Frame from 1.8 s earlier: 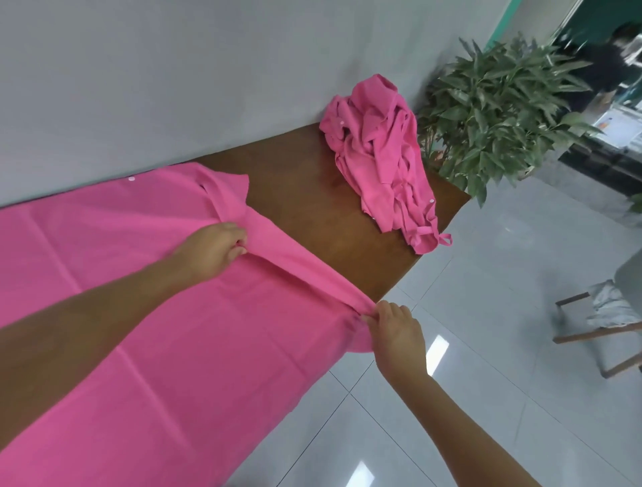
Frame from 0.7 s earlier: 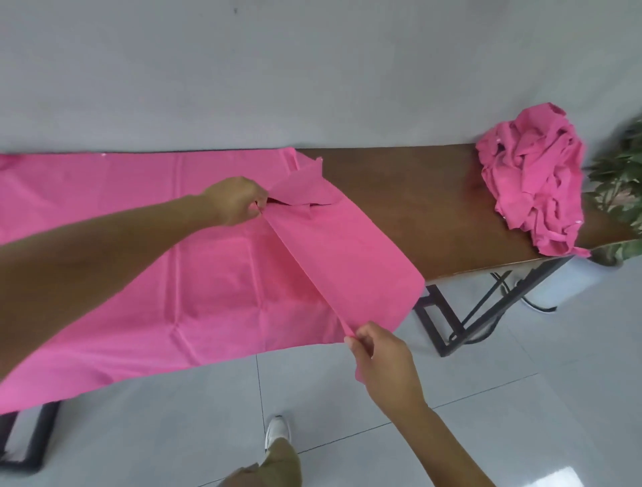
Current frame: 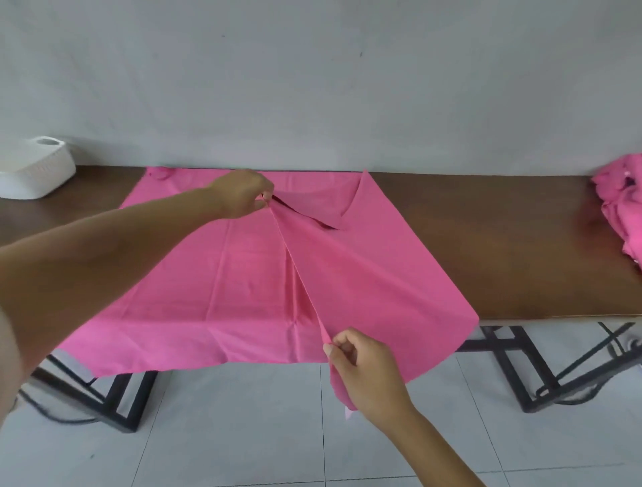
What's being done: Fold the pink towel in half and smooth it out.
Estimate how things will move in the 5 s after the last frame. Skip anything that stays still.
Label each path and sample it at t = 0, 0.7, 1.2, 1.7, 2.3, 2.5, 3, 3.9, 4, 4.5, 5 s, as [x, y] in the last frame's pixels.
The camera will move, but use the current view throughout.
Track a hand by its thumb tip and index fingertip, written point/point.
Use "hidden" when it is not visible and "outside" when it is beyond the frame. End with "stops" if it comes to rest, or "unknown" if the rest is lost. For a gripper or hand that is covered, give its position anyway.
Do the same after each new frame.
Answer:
pink towel: [276, 276] [190, 276] [146, 281] [151, 274] [180, 266] [183, 265] [199, 269] [195, 242] [193, 238] [186, 229] [186, 230]
left hand: [261, 204]/[263, 204] [141, 193]/[148, 192] [90, 185]/[99, 172] [66, 237]/[77, 196] [91, 261]/[101, 228] [122, 257]/[131, 227] [186, 234]/[191, 222] [172, 204]/[169, 203] [168, 198]/[160, 194] [143, 177]/[134, 172] [146, 182]/[137, 181]
right hand: [329, 345]/[335, 361] [138, 344]/[140, 359] [24, 325]/[32, 338] outside [96, 304]/[99, 301] [136, 282]/[137, 280] [207, 233]/[205, 235] [220, 207]/[218, 206] [217, 200]/[214, 198] [173, 162]/[172, 162] [163, 173]/[160, 169]

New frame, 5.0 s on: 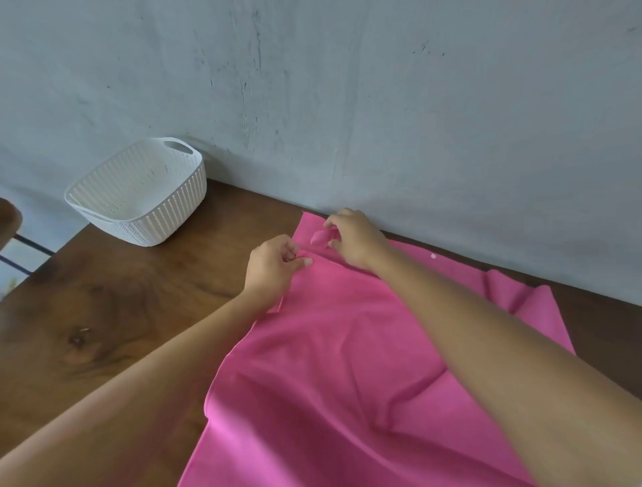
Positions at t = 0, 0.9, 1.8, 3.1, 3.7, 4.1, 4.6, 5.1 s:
pink towel: [361, 377] [371, 384] [404, 411] [390, 431] [398, 438] [405, 460] outside outside
left hand: [309, 261]/[297, 260] [319, 231]/[312, 232] [307, 274]/[301, 280] [311, 277]/[303, 283] [312, 277]/[306, 283] [313, 281]/[306, 285] [311, 281]/[304, 282] [278, 267]/[271, 268]
right hand: [333, 241]/[327, 230] [353, 214]/[358, 223] [461, 311]/[468, 303] [477, 314]/[486, 317] [556, 334]/[545, 320] outside/[602, 378] outside outside

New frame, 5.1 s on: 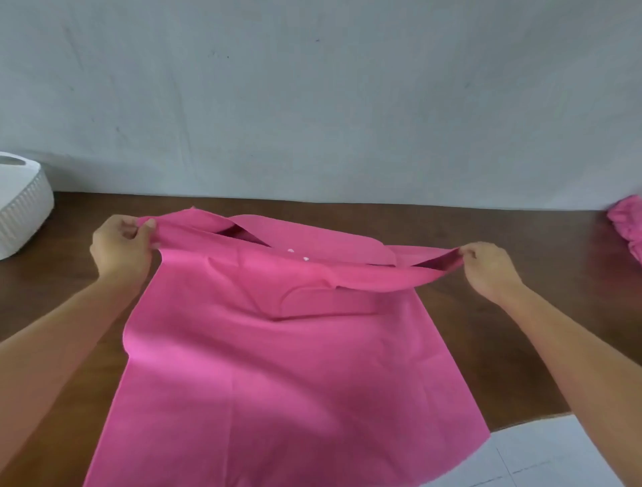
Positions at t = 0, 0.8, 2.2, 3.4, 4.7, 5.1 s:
pink towel: [286, 351] [326, 431] outside outside [331, 383] [316, 323]
left hand: [151, 221]/[146, 226] [120, 394]/[115, 405] outside [14, 485]/[12, 483] [153, 299]/[154, 300] [163, 249]/[165, 248]
right hand: [473, 253]/[456, 255] [487, 359]/[484, 364] outside [520, 414]/[509, 405] [442, 286]/[439, 280] [421, 256]/[420, 248]

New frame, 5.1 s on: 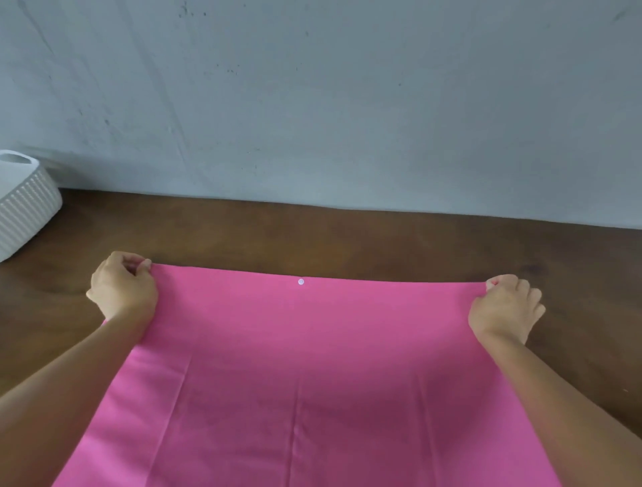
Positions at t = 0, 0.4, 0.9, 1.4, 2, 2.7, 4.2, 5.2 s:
pink towel: [306, 392] [309, 340] [309, 310] [305, 336] [300, 372] [300, 372] [300, 372] [320, 392]
left hand: [143, 265]/[144, 264] [166, 218]/[167, 216] [180, 194]/[177, 192] [179, 193]/[170, 188] [323, 288]/[313, 269] [386, 343]/[379, 303] outside outside/[562, 454]
right hand: [492, 302]/[493, 289] [469, 246]/[472, 236] [463, 215]/[476, 214] [444, 222]/[459, 218] [452, 297]/[475, 280] outside/[551, 435] outside outside

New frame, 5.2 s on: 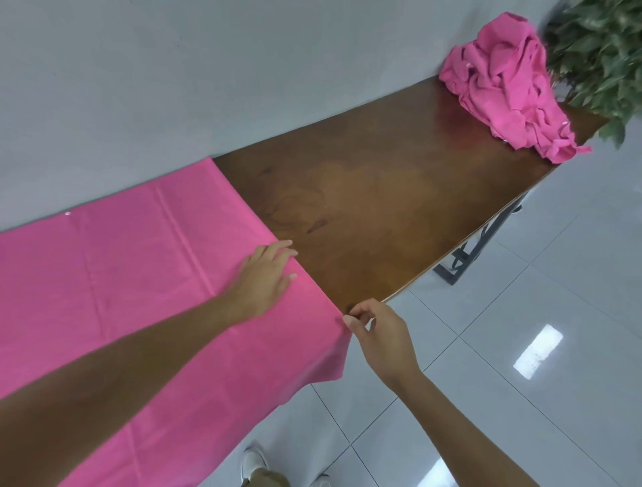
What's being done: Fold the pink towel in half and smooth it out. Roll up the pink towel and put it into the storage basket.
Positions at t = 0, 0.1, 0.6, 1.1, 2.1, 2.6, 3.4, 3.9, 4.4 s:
pink towel: [150, 331] [149, 331] [164, 334] [149, 351] [20, 454] outside outside outside outside
left hand: [291, 274]/[293, 254] [268, 256]/[283, 244] [254, 230]/[269, 233] [237, 228]/[236, 230] unknown
right hand: [346, 315]/[351, 316] [343, 315]/[349, 317] [343, 317]/[351, 321] [328, 322]/[332, 332] outside outside outside outside outside

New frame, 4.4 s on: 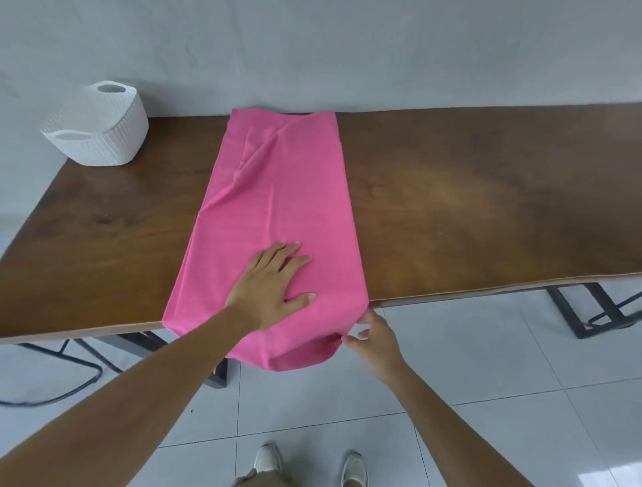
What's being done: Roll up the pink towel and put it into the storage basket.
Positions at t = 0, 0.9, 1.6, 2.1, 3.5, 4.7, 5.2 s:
pink towel: [276, 241] [272, 249] [271, 249] [272, 251] [268, 227] [280, 199] [268, 176]
left hand: [313, 292]/[307, 255] [311, 290]/[305, 255] [311, 291]/[305, 255] [312, 291]/[304, 255] [265, 196]/[264, 175] [257, 135]/[251, 142] [264, 107]/[249, 115]
right hand: [341, 337]/[351, 318] [354, 380]/[351, 375] [360, 398]/[353, 386] [350, 390]/[357, 394] [320, 223]/[320, 217] [303, 150]/[303, 147] [293, 116]/[283, 103]

